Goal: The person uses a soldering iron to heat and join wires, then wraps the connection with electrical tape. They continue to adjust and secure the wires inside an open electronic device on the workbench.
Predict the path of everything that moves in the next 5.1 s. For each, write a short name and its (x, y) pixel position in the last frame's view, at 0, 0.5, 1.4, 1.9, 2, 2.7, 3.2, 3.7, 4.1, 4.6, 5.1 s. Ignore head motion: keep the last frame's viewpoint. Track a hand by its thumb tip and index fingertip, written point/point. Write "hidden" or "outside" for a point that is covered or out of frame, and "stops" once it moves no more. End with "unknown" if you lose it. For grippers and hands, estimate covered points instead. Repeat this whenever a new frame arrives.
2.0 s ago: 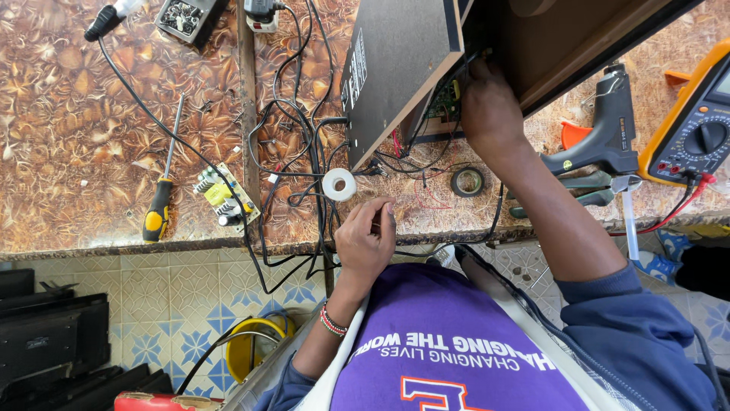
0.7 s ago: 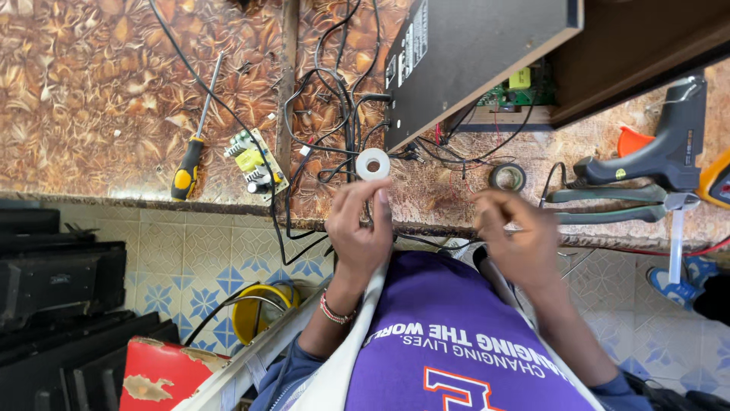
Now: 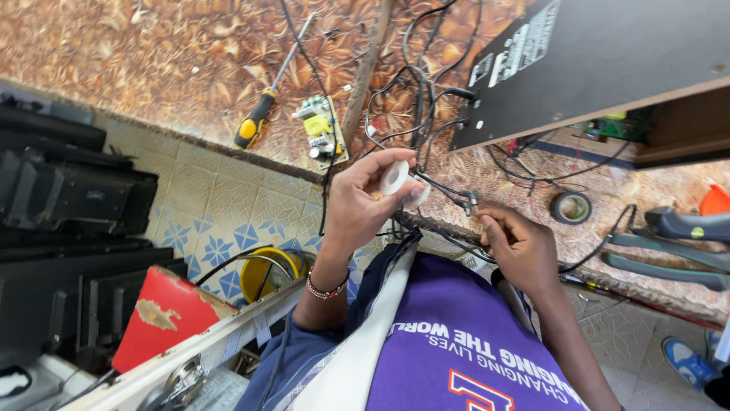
white plastic solder spool: (404, 184) (296, 159) (214, 91) stops
left hand: (422, 194)/(406, 157) (321, 162)/(300, 126) (371, 92)/(377, 70) (405, 64)/(409, 63) (393, 50)/(395, 46) (401, 19)/(411, 16) (400, 66)/(398, 73) (399, 85)/(395, 82) (392, 25)/(393, 48) (418, 84)/(394, 84) (411, 36)/(402, 58)

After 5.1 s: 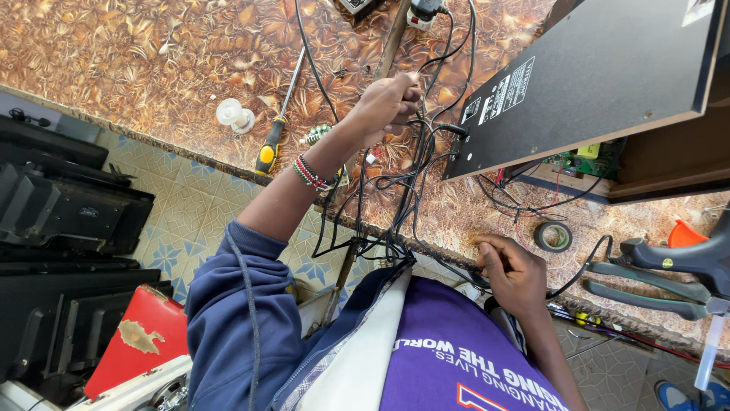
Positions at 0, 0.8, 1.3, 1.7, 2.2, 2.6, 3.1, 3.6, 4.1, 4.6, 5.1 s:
left hand: (416, 79)/(408, 97) (412, 132)/(419, 136) (401, 88)/(404, 101) (385, 122)/(389, 120) (388, 64)/(384, 79) (388, 83)/(388, 94) (367, 42)/(376, 47) (367, 99)/(346, 89) (351, 55)/(343, 57) (343, 53)/(340, 60) (355, 71)/(355, 61)

